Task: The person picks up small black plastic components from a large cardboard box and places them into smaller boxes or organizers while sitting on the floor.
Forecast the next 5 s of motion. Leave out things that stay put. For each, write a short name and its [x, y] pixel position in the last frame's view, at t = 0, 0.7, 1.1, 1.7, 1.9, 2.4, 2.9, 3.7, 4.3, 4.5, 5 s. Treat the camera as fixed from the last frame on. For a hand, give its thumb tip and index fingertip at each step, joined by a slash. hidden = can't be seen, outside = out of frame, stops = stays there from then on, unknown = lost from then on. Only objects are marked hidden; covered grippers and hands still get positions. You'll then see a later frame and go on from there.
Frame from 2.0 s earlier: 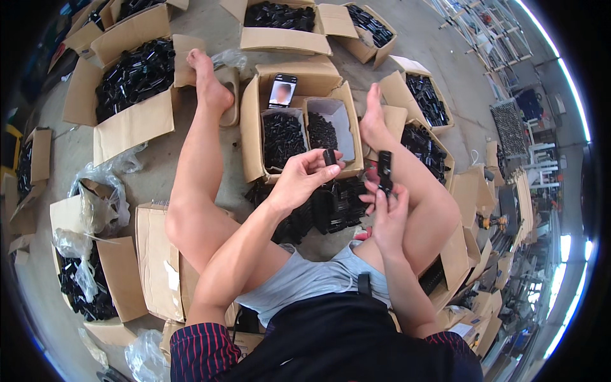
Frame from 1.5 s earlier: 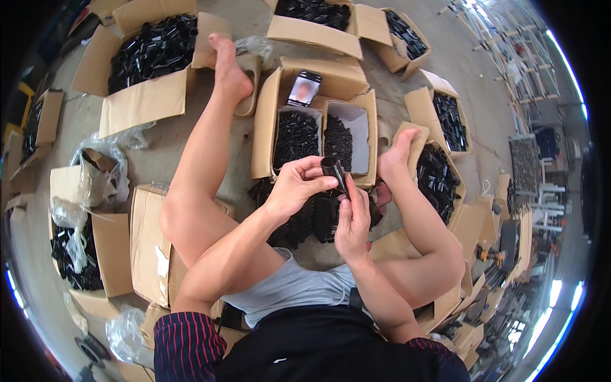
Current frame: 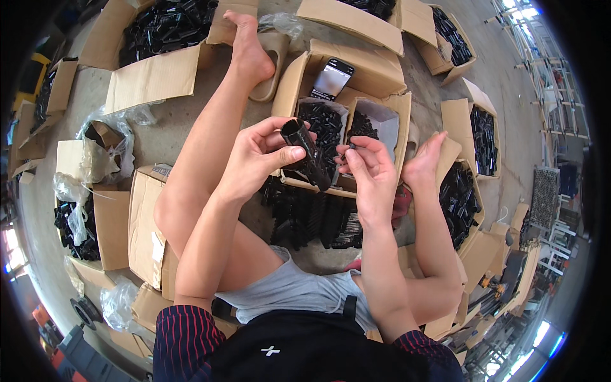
black T-shaped pipe clamp half: [302, 153] [311, 150] [316, 152] [332, 152] [328, 161] [325, 157] [327, 161] stops
black T-shaped pipe clamp half: [307, 153] [317, 151] [322, 153] [337, 152] [331, 162] [328, 158] [330, 162] stops
left hand: [305, 151]/[304, 125] [314, 157]/[317, 134] [320, 159]/[322, 137] [329, 160]/[321, 138] [323, 151]/[329, 145] [320, 155]/[323, 154] [321, 156]/[320, 152] [321, 156]/[316, 151] [323, 159]/[319, 151] stops
right hand: [350, 151]/[352, 140] [327, 163]/[334, 160] [331, 165]/[337, 163] [326, 165]/[334, 154] [333, 157]/[333, 148] [356, 163]/[358, 157] [358, 165]/[358, 161] [364, 158]/[367, 156] [339, 160]/[343, 155] stops

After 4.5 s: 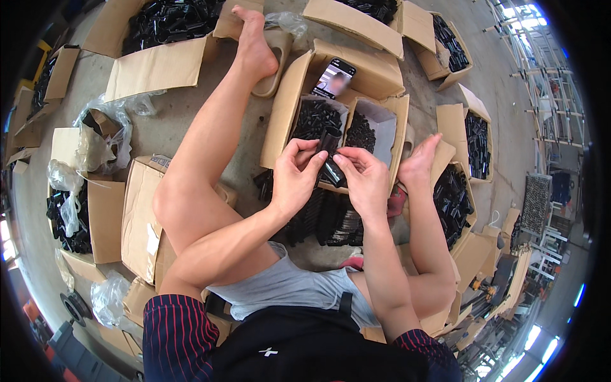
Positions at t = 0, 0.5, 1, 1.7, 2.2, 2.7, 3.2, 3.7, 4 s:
right hand: [338, 156]/[340, 151] [338, 156]/[341, 153] [336, 156]/[341, 153] [337, 155]/[342, 155] [337, 157]/[344, 155] [336, 158]/[342, 154] [334, 157]/[342, 154] [338, 155]/[340, 156] [355, 148]/[346, 150]

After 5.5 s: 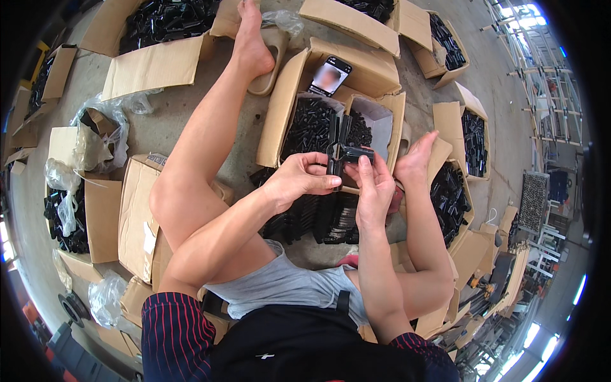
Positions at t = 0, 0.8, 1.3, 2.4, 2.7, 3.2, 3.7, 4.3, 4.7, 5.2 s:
black T-shaped pipe clamp half: [338, 153] [295, 108] hidden hidden [324, 118] [318, 129] [314, 121] [314, 108] [317, 109] [313, 113]
black T-shaped pipe clamp half: [343, 153] [297, 105] hidden hidden [327, 120] [321, 131] [318, 122] [318, 109] [320, 110] [316, 115]
left hand: [337, 179]/[337, 166] [271, 125]/[271, 101] [299, 150]/[309, 110] [303, 152]/[305, 135] [310, 138]/[298, 127] [309, 138]/[300, 133] [307, 138]/[298, 132] [307, 134]/[303, 123] [311, 140]/[298, 126] [309, 143]/[296, 128]
right hand: [363, 157]/[361, 148] [321, 118]/[326, 116] [326, 144]/[326, 139] [330, 141]/[331, 137] [370, 137]/[371, 134] [345, 156]/[344, 151] [350, 141]/[352, 139] [333, 131]/[333, 123] [324, 131]/[324, 128] [320, 133]/[320, 130]

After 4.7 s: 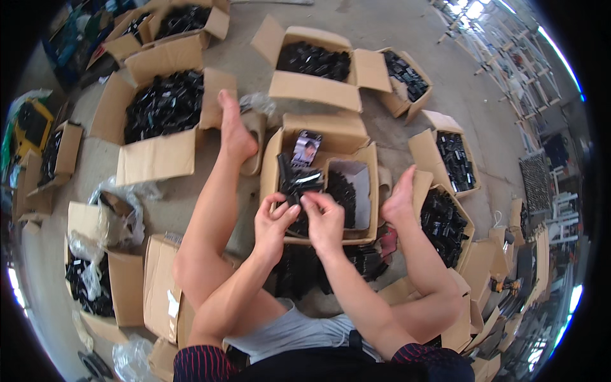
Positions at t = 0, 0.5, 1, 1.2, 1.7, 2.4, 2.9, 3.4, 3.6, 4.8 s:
black T-shaped pipe clamp half: [294, 182] [292, 186] [290, 186] [289, 185] [292, 186] [300, 186] [298, 185] [295, 184] [296, 185] [409, 219]
black T-shaped pipe clamp half: [297, 182] [295, 187] [293, 186] [292, 186] [295, 187] [303, 187] [301, 185] [298, 185] [299, 187] [411, 219]
left hand: [294, 209]/[282, 199] [294, 212]/[281, 201] [293, 211]/[280, 201] [293, 211]/[280, 201] [295, 213]/[282, 202] [298, 213]/[286, 202] [297, 212]/[286, 201] [292, 213]/[281, 202] [292, 214]/[282, 203] [324, 249]/[319, 220]
right hand: [304, 199]/[304, 196] [301, 202]/[301, 198] [299, 202]/[300, 198] [299, 201]/[299, 200] [303, 202]/[302, 201] [306, 202]/[306, 199] [305, 200]/[306, 199] [304, 205]/[306, 203] [303, 205]/[305, 205] [418, 221]/[425, 215]

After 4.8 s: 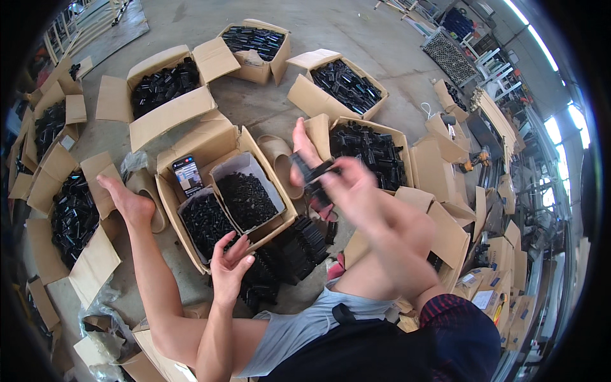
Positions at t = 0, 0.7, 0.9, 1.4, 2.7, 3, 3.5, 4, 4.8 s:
black cross pipe clamp half: hidden hidden hidden hidden [243, 243] [243, 240] [232, 240] [213, 240] [174, 240]
black cross pipe clamp half: hidden hidden hidden hidden [244, 239] [245, 235] [258, 228] [229, 223] [174, 224]
left hand: [250, 257]/[231, 233] [234, 249]/[228, 239] [227, 250]/[224, 243] [211, 247]/[210, 247] [264, 260]/[262, 251] [261, 256]/[260, 245] [246, 250]/[252, 241] [228, 250]/[232, 238] [182, 245]/[186, 230]
right hand: [323, 175]/[329, 164] [422, 134]/[424, 129] [408, 141]/[405, 138] [269, 282]/[262, 274] [250, 249]/[254, 238] [252, 239]/[250, 223] [252, 231]/[249, 222] [227, 227]/[216, 205] [202, 179]/[200, 165]

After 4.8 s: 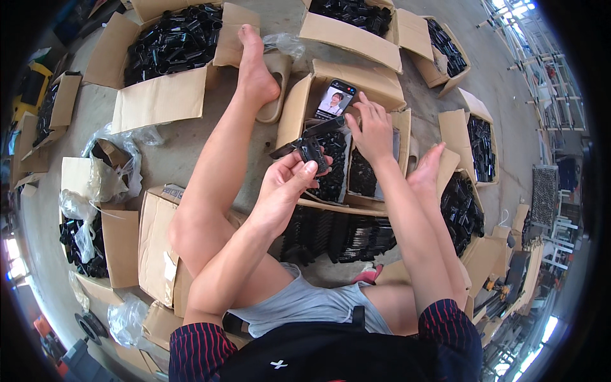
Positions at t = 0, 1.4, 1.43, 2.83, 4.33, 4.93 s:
black cross pipe clamp half: [304, 150] [262, 124] [255, 123] [313, 154] [322, 170] [326, 180]
black cross pipe clamp half: [319, 137] [282, 109] [272, 106] [335, 150] [358, 169] [336, 171]
left hand: [315, 163]/[321, 151] [279, 136]/[286, 128] [269, 130]/[275, 123] [324, 177]/[327, 165] [338, 193]/[339, 174] [328, 186]/[327, 168]
right hand: [350, 117]/[358, 105] [356, 146]/[356, 138] [349, 146]/[349, 139] [343, 166]/[346, 160] [353, 180]/[353, 170] [330, 182]/[336, 172]

